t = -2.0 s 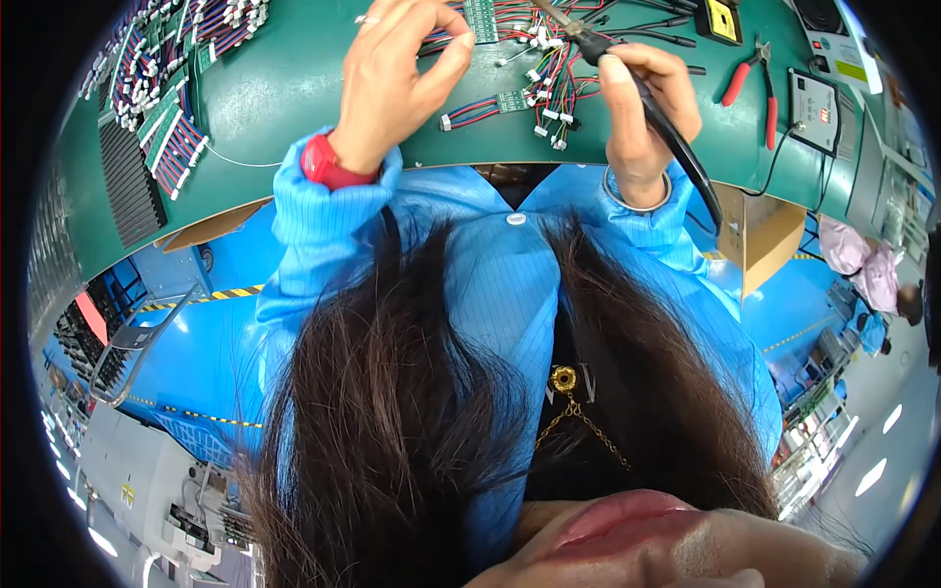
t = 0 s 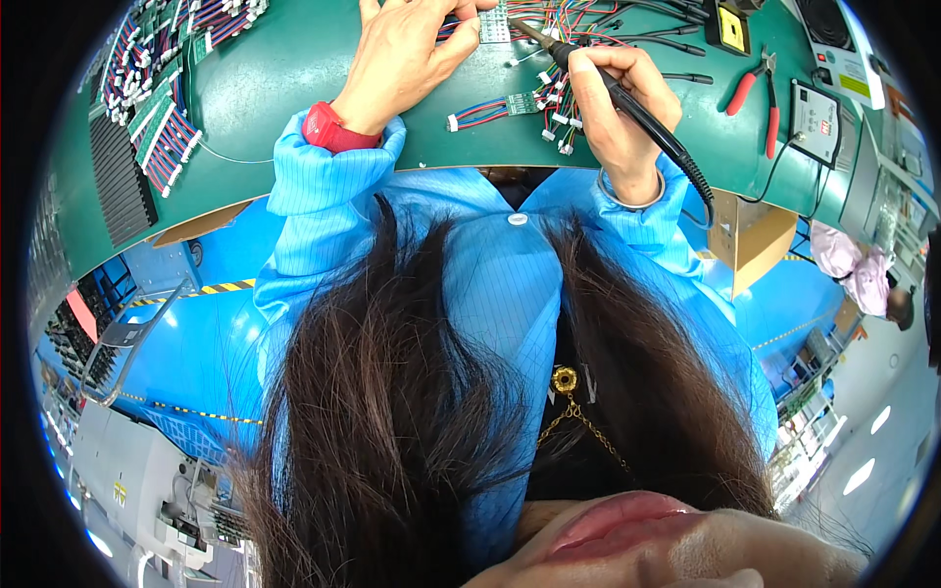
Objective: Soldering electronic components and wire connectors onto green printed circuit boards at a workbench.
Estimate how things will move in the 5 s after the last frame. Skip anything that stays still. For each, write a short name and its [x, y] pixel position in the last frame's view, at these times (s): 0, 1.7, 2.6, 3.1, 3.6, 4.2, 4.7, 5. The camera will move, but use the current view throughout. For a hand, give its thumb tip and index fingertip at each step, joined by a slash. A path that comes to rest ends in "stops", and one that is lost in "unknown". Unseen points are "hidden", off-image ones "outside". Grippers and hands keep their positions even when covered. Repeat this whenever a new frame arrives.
left hand: [468, 23]/[463, 20] [472, 28]/[469, 26] [475, 26]/[469, 24] [477, 25]/[475, 19] [481, 36]/[477, 35] [478, 29]/[475, 28] stops

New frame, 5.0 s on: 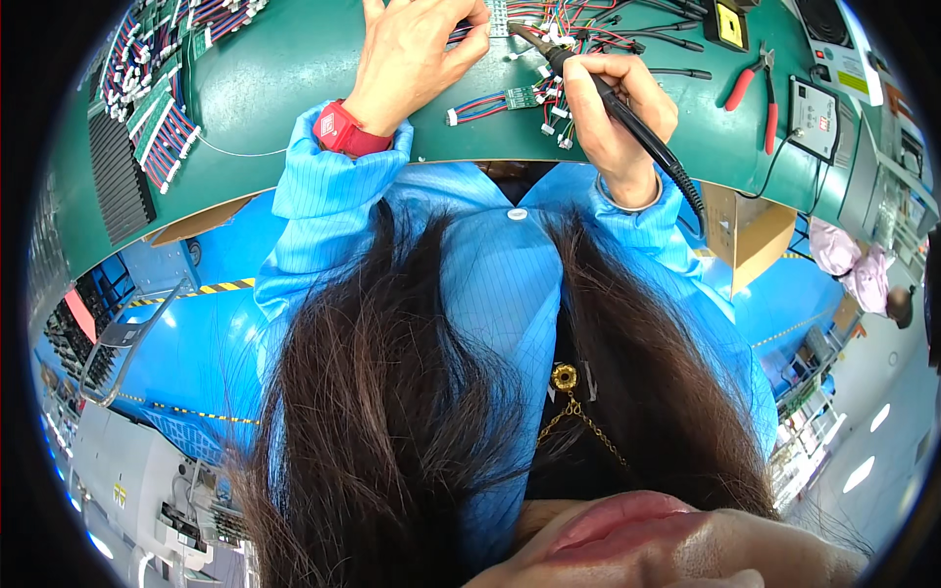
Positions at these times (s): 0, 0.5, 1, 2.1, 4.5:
black soldering iron: [595, 85] [595, 90] [597, 94] [626, 122] hidden
right hand: [566, 69]/[578, 65] [564, 74]/[574, 68] [571, 78]/[580, 74] [601, 89]/[610, 90] unknown

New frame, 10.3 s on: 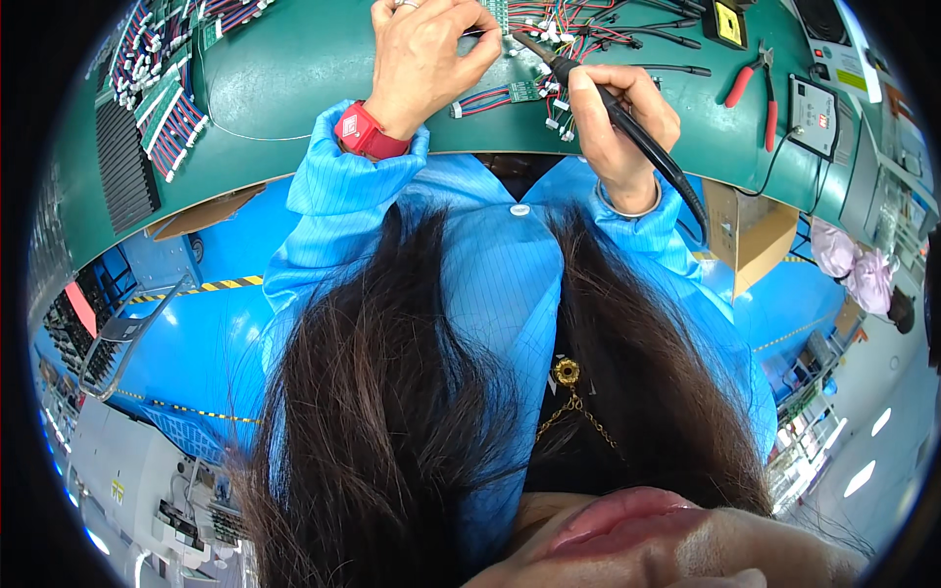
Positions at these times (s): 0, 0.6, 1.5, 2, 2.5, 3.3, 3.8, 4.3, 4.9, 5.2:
black soldering iron: [601, 96] [754, 110] [755, 109] [656, 127] [604, 76] [612, 65] [593, 68] stops
thin silver solder wire: [275, 138] [245, 171] [300, 176] [300, 176] [300, 176] [300, 176] [300, 176] [286, 176] [295, 175] [299, 171]
small green circuit board with wires: [523, 91] [523, 91] [523, 91] [512, 88] [489, 80] [475, 73] stops
left hand: [490, 30]/[483, 29] [323, 31]/[322, 22] [477, 116]/[479, 104] [512, 95]/[510, 78] [486, 84]/[478, 66] [472, 76]/[466, 56] [477, 76]/[465, 53] [395, 71]/[382, 61] [442, 83]/[435, 80] [468, 68]/[467, 66]
right hand: [573, 81]/[582, 76] [733, 83]/[739, 83] [751, 86]/[749, 82] [669, 120]/[652, 97] [594, 51]/[584, 35] [613, 37]/[598, 21] [578, 28]/[562, 14] stops

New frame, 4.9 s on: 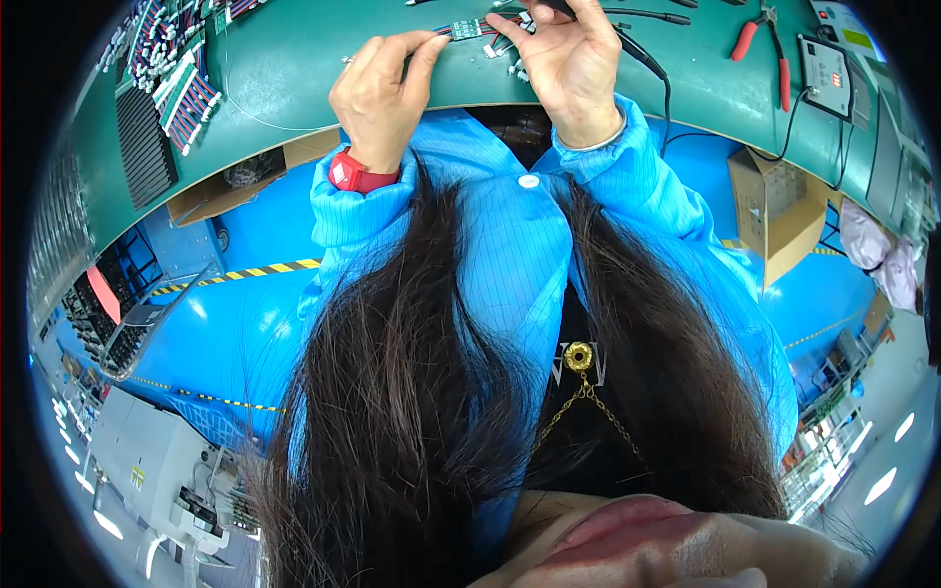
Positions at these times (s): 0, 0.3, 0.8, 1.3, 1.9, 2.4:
black soldering iron: [585, 18] [585, 18] [584, 19] [584, 19] [604, 53] [576, 70]
left hand: [437, 46]/[430, 43] [463, 30]/[461, 29] [479, 45]/[477, 43] [449, 36]/[441, 35] [460, 35]/[447, 39] [460, 31]/[448, 36]

